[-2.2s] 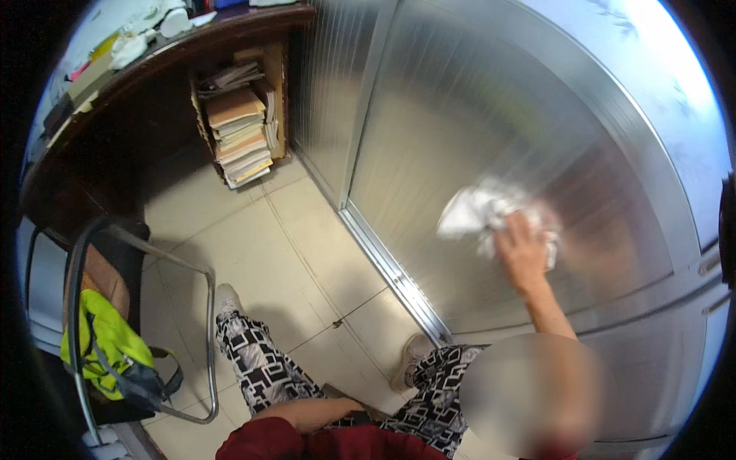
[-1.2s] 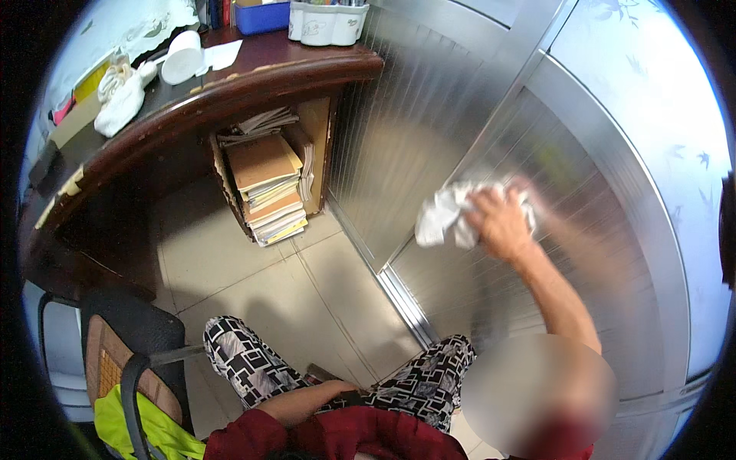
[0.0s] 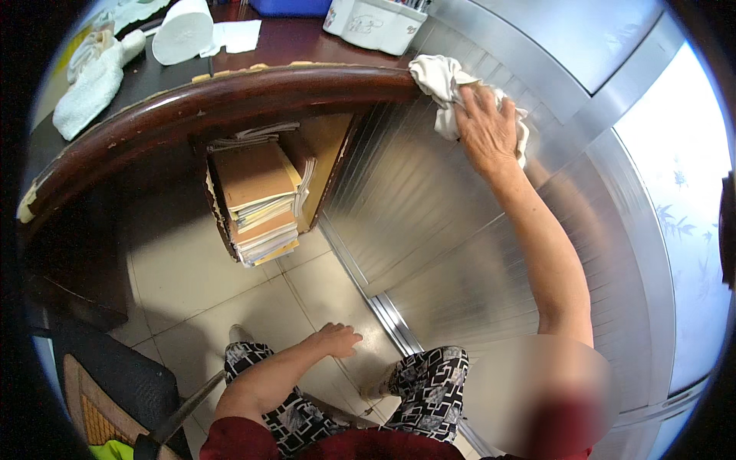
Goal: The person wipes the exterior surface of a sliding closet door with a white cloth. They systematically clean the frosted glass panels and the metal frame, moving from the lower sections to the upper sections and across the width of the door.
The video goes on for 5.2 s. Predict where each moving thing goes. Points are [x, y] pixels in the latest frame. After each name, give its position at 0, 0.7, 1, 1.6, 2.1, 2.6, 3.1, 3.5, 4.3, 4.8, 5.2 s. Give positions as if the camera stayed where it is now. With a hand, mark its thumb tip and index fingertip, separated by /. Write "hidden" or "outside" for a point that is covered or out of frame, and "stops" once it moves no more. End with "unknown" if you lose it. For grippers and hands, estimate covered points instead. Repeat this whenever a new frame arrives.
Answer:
white cloth: [458, 95] [423, 191] [512, 99] [396, 131] [377, 142] [384, 241] [394, 246] [553, 122] [508, 133] [524, 113] [411, 284]
left hand: [350, 353]/[357, 340] [350, 349]/[354, 336] [347, 345]/[354, 328] [349, 348]/[356, 334] [352, 346]/[358, 332] [352, 345]/[357, 330] [347, 341]/[353, 325] [346, 340]/[349, 327] [346, 343]/[353, 328] [349, 341]/[354, 326] [370, 280]/[366, 252]
right hand: [473, 113]/[469, 99] [437, 200]/[429, 188] [509, 120]/[504, 98] [412, 152]/[408, 138] [383, 156]/[381, 145] [389, 242]/[388, 238] [408, 254]/[401, 243] [547, 160]/[555, 128] [519, 169]/[516, 142] [520, 156]/[523, 121] [424, 285]/[416, 263]

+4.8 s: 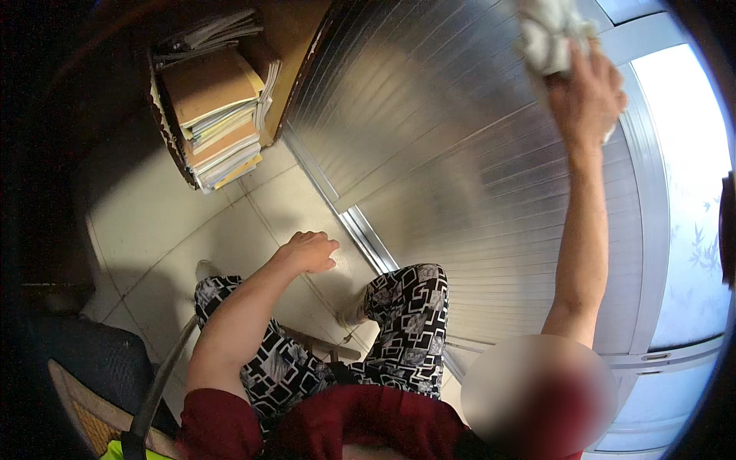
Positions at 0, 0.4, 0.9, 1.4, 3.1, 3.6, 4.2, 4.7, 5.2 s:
white cloth: [552, 37] [398, 198] [357, 202] [503, 38] [326, 81] [332, 164] [368, 142] [389, 73] [342, 85]
left hand: [327, 265]/[331, 247] [353, 193]/[347, 161] [371, 202]/[344, 176] [490, 74]/[505, 29] [333, 88]/[311, 83] [335, 158]/[319, 156] [375, 158]/[356, 140] [386, 103]/[371, 70] [349, 101]/[327, 85]
right hand: [539, 78]/[551, 44] [412, 200]/[403, 175] [396, 194]/[370, 187] [428, 201]/[421, 196] [390, 215]/[384, 203] [390, 219]/[385, 205] [407, 222]/[403, 208] [412, 227]/[406, 212] [400, 230]/[395, 217]

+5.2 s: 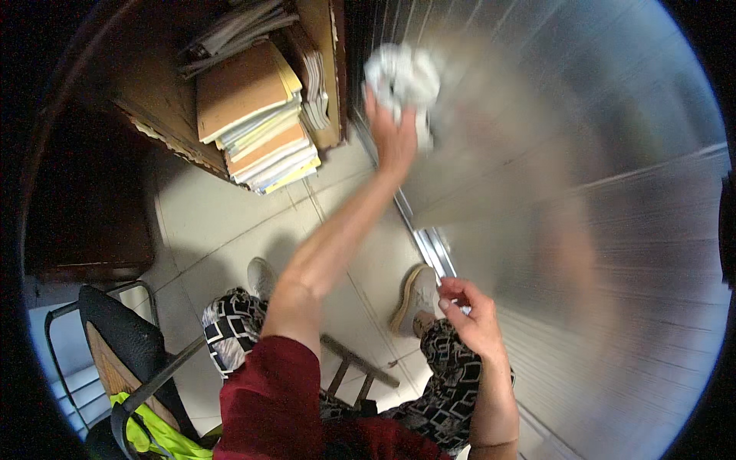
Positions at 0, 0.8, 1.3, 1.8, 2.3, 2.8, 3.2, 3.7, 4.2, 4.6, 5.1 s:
white cloth: [403, 85] [374, 129] [396, 220] [396, 206] [366, 97] [389, 122] [425, 159] [461, 23] outside [446, 74] [554, 7]
left hand: [411, 108]/[383, 85] [377, 143]/[367, 136] [393, 214]/[383, 205] [391, 209]/[380, 197] [368, 108]/[359, 99] [398, 135]/[390, 126] [434, 174]/[408, 147] [462, 75]/[434, 26] outside [444, 77]/[438, 64] [546, 70]/outside
right hand: [441, 305]/[443, 283] [426, 319]/[427, 291] [410, 328]/[411, 298] [398, 335]/[395, 303] [408, 328]/[407, 297] [422, 308]/[424, 284] [422, 301]/[423, 280] [433, 294]/[436, 273] [434, 292]/[438, 272] [433, 294]/[438, 272] [439, 292]/[444, 271]

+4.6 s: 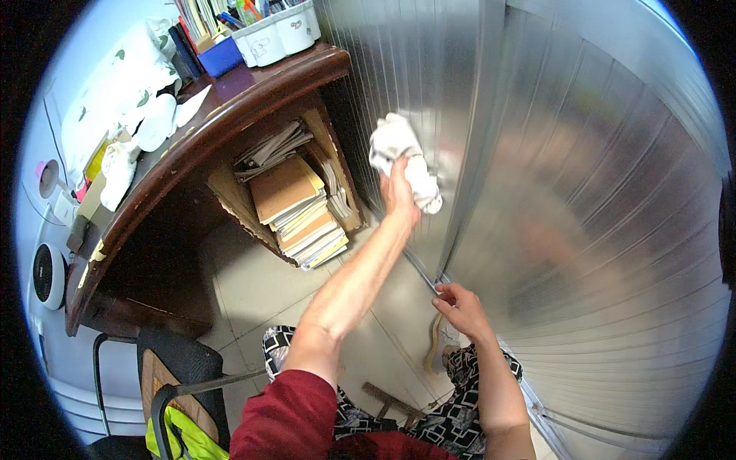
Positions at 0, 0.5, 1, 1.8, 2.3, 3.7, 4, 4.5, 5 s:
white cloth: [404, 156] [421, 100] [443, 133] [384, 169] [382, 197] [407, 283] [408, 304] [556, 24] [551, 99]
left hand: [401, 159]/[400, 152] [428, 135]/[403, 107] [423, 113]/[416, 94] [389, 184]/[385, 178] [387, 201]/[384, 202] [374, 269]/[405, 270] [388, 299]/[401, 292] [359, 288]/[367, 281] [389, 314]/[394, 300]
right hand: [434, 303]/[439, 290] [439, 301]/[443, 289] [442, 303]/[446, 291] [443, 322]/[446, 306] [438, 325]/[438, 310] [453, 288]/[457, 271] [394, 325]/[423, 293] [571, 82]/[583, 36] [586, 162]/[571, 101]

